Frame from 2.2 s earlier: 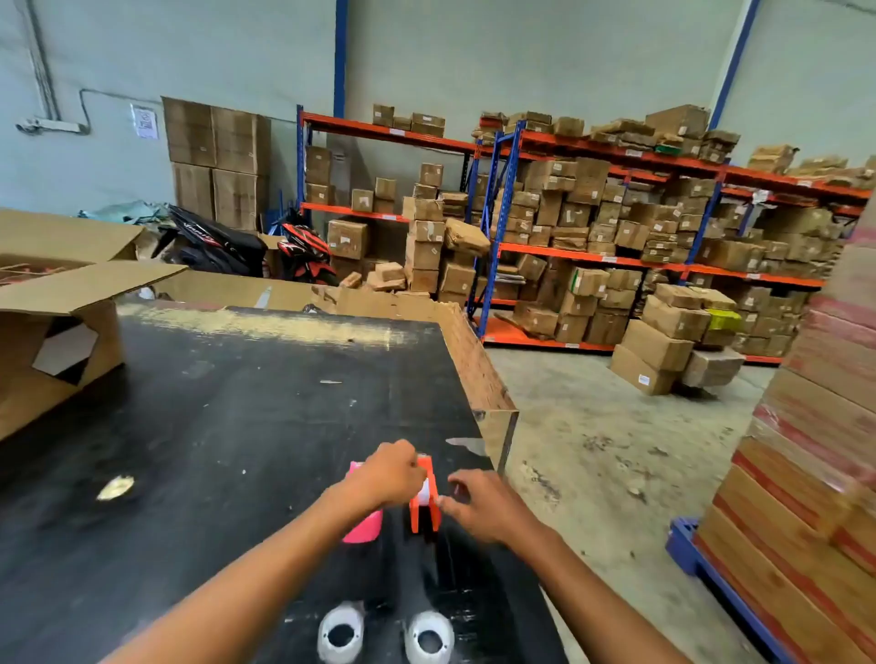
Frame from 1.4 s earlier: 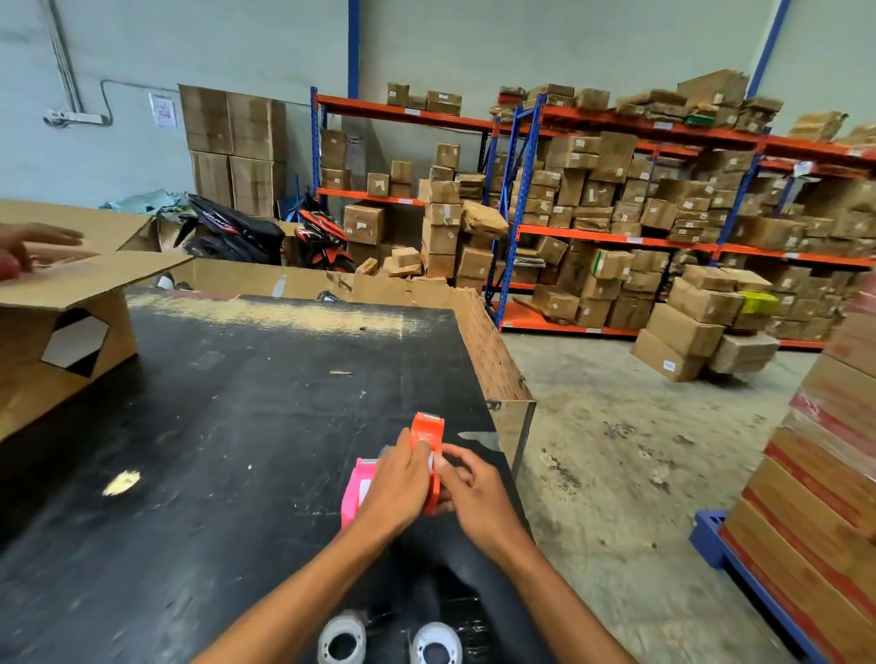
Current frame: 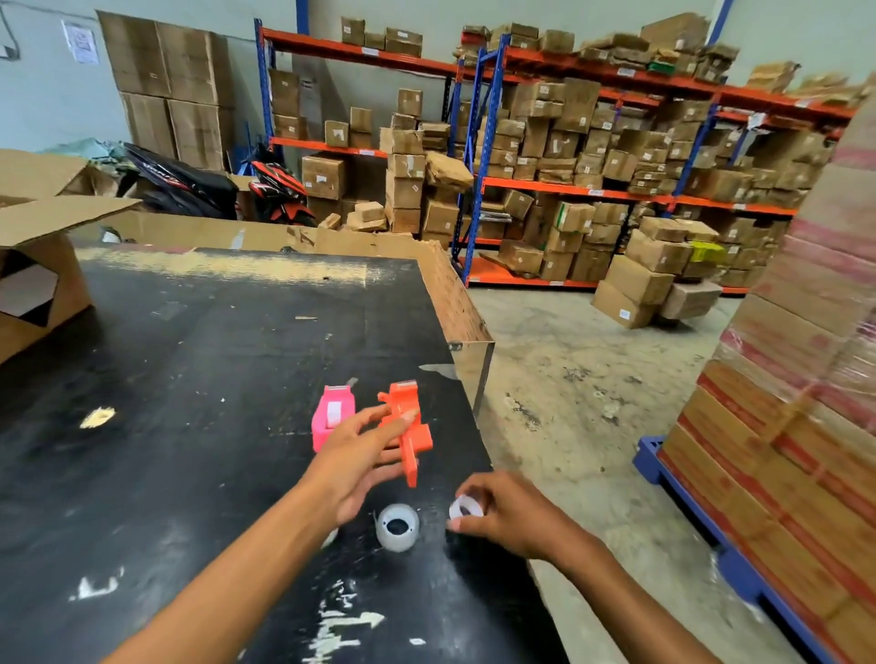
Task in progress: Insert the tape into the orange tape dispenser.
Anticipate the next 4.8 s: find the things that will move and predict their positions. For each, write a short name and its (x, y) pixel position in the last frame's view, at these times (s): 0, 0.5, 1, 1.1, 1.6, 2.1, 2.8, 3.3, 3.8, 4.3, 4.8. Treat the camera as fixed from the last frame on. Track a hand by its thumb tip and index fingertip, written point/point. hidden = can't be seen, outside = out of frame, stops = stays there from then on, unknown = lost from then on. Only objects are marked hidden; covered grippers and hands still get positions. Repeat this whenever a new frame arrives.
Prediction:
orange tape dispenser body: (408, 431) (326, 490) (369, 484) (367, 473) (335, 409) (323, 409) (338, 399) (322, 383) (322, 378) (323, 381) (336, 389)
orange dispenser side cover: (394, 422) (394, 422) (394, 422) (394, 422) (395, 430) (376, 402) (368, 399) (347, 388) (343, 383) (341, 386) (352, 392)
clear tape roll: (397, 527) (391, 510) (392, 487) (385, 472) (339, 404) (324, 405) (340, 402) (313, 390) (312, 382) (310, 390) (321, 396)
left hand: (415, 417)/(413, 408) (337, 471)/(330, 458) (378, 467)/(381, 446) (377, 451)/(386, 436) (327, 379)/(343, 369) (312, 381)/(324, 369) (324, 371)/(333, 353) (303, 357)/(328, 346) (299, 342)/(331, 357) (296, 349)/(307, 327) (313, 353)/(334, 332)
right hand: (448, 524)/(456, 508) (380, 525)/(379, 502) (392, 506)/(380, 466) (383, 495)/(373, 452) (375, 366)/(363, 385) (358, 394)/(358, 382) (340, 395)/(344, 370) (320, 380)/(308, 382) (323, 370)/(310, 385) (300, 369)/(302, 364) (340, 314)/(339, 316)

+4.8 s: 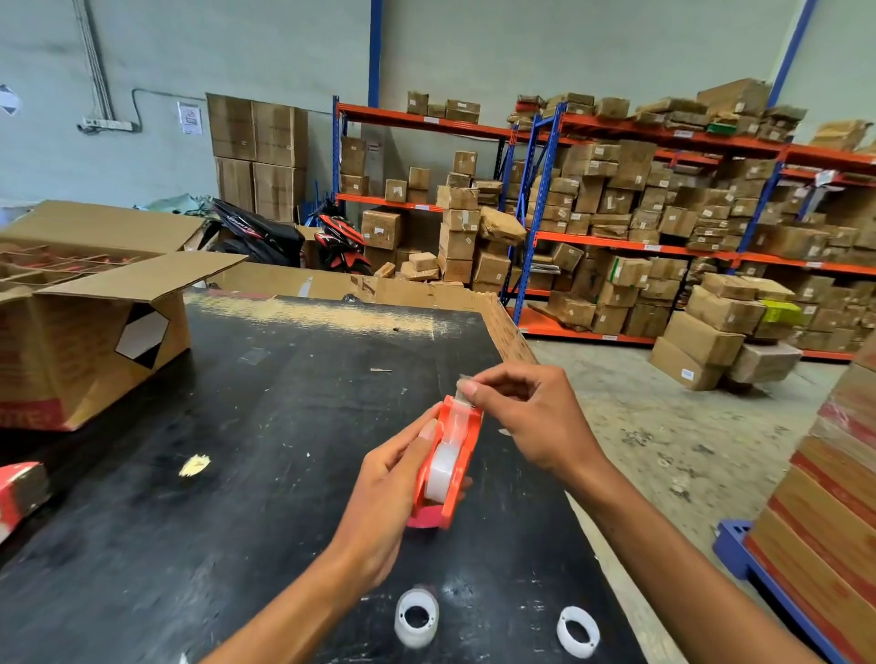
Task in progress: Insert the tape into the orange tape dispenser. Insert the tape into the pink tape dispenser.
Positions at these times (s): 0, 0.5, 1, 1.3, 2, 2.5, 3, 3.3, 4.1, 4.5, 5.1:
orange tape dispenser body: (445, 461) (450, 467) (482, 460) (505, 460) (491, 479) stops
orange dispenser side cover: (460, 465) (462, 474) (497, 466) (524, 474) (507, 486) stops
pink tape dispenser: (424, 513) (424, 513) (424, 513) (424, 513) (424, 513) (423, 490) (422, 487) (420, 479) stops
clear tape roll: (441, 472) (441, 484) (483, 467) (512, 465) (499, 484) stops
clear tape roll: (416, 617) (416, 617) (416, 617) (416, 617) (416, 617) (416, 617) (416, 617) (416, 617) (416, 617) (415, 610) (423, 548)
white tape core: (426, 482) (426, 482) (426, 482) (426, 482) (426, 482) (425, 481) (460, 470) (455, 479) (506, 622) (519, 628) (519, 628)
small clear plastic spindle: hidden hidden hidden hidden hidden (425, 481) (460, 470) (454, 480) (443, 605) (388, 612) (408, 560)
left hand: (441, 428)/(454, 403) (462, 450)/(457, 407) (481, 431)/(474, 448) (508, 453)/(530, 471) (491, 488)/(489, 461) (445, 507)/(423, 493) (427, 487)/(416, 436) (465, 479)/(479, 509) (440, 588)/(451, 596) (385, 614)/(393, 595) (409, 559)/(422, 540)
right hand: (463, 385)/(460, 386) (466, 408)/(469, 416) (508, 454)/(490, 451) (524, 467)/(506, 459) (524, 471)/(507, 469) (434, 494)/(432, 483) (448, 481)/(455, 472) (448, 504)/(454, 448) (507, 634)/(484, 606) (405, 631)/(423, 569) (429, 577)/(431, 495)

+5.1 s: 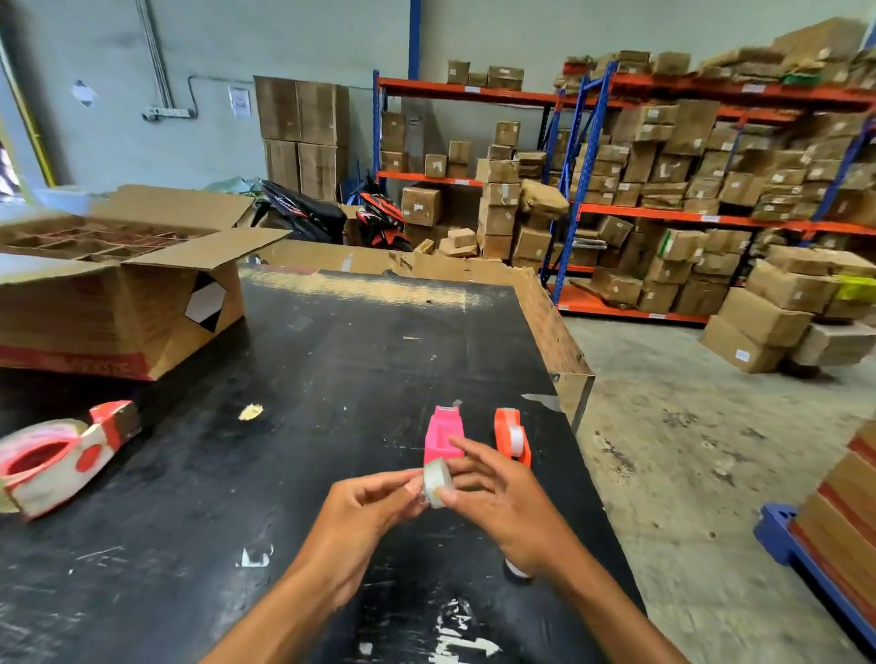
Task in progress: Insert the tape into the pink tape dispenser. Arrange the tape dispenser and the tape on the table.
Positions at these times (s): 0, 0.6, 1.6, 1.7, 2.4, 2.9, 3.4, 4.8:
pink tape dispenser: (443, 435) (443, 435) (449, 445) (450, 445) (451, 448) (450, 445) (450, 445) (460, 429)
clear tape roll: (438, 482) (452, 448) (453, 420) (449, 422) (449, 435) (449, 435) (449, 435) (460, 427)
white tape core: (576, 565) (576, 565) (576, 565) (576, 565) (576, 565) (576, 565) (576, 565) (518, 559)
white tape core: (517, 567) (517, 567) (517, 567) (517, 567) (517, 567) (517, 567) (517, 567) (453, 540)
small clear plastic spindle: (422, 486) (452, 446) (449, 420) (445, 422) hidden hidden hidden hidden
left hand: (422, 485)/(435, 471) (443, 433)/(466, 440) (431, 433)/(448, 419) (431, 430)/(443, 417) (434, 430)/(442, 416) (445, 428)/(443, 419) (445, 431)/(446, 423) (476, 549)/(466, 521)
right hand: (439, 499)/(444, 436) (445, 467)/(458, 422) (442, 406)/(448, 407) (442, 407)/(450, 410) (451, 414)/(446, 421) (443, 402)/(447, 409) (455, 388)/(460, 401) (511, 578)/(512, 549)

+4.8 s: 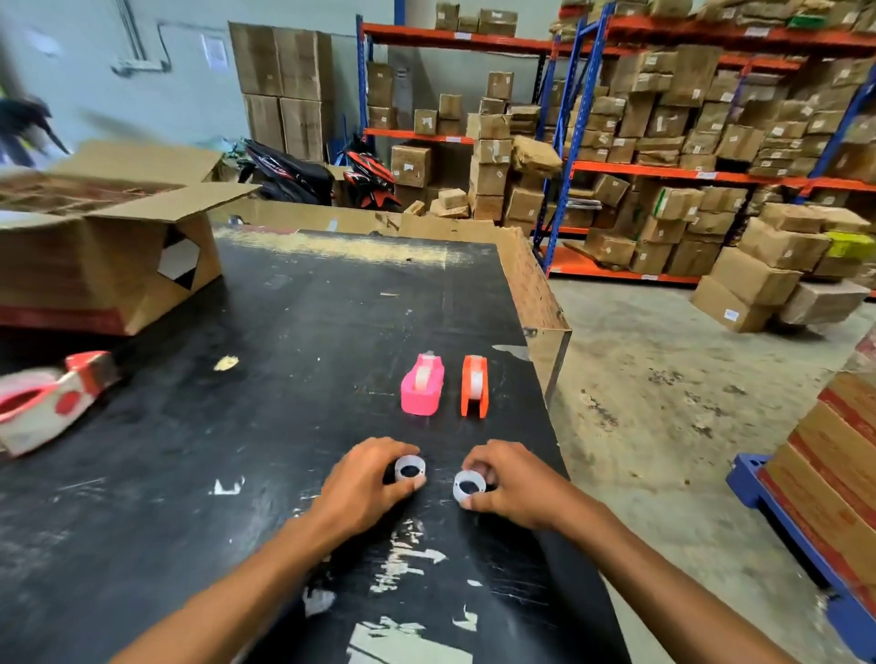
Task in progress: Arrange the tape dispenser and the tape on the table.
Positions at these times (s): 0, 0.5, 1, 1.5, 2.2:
white tape core: (469, 486) (357, 396) stops
white tape core: (409, 470) (306, 401) (321, 391) stops
left hand: (427, 475)/(422, 453) (314, 401)/(312, 387) (336, 395)/(335, 366) (422, 398)/(418, 382) (436, 408)/(428, 366)
right hand: (460, 501)/(464, 476) (349, 398)/(353, 378) (353, 393)/(363, 374) (459, 390)/(471, 373) (466, 398)/(495, 359)

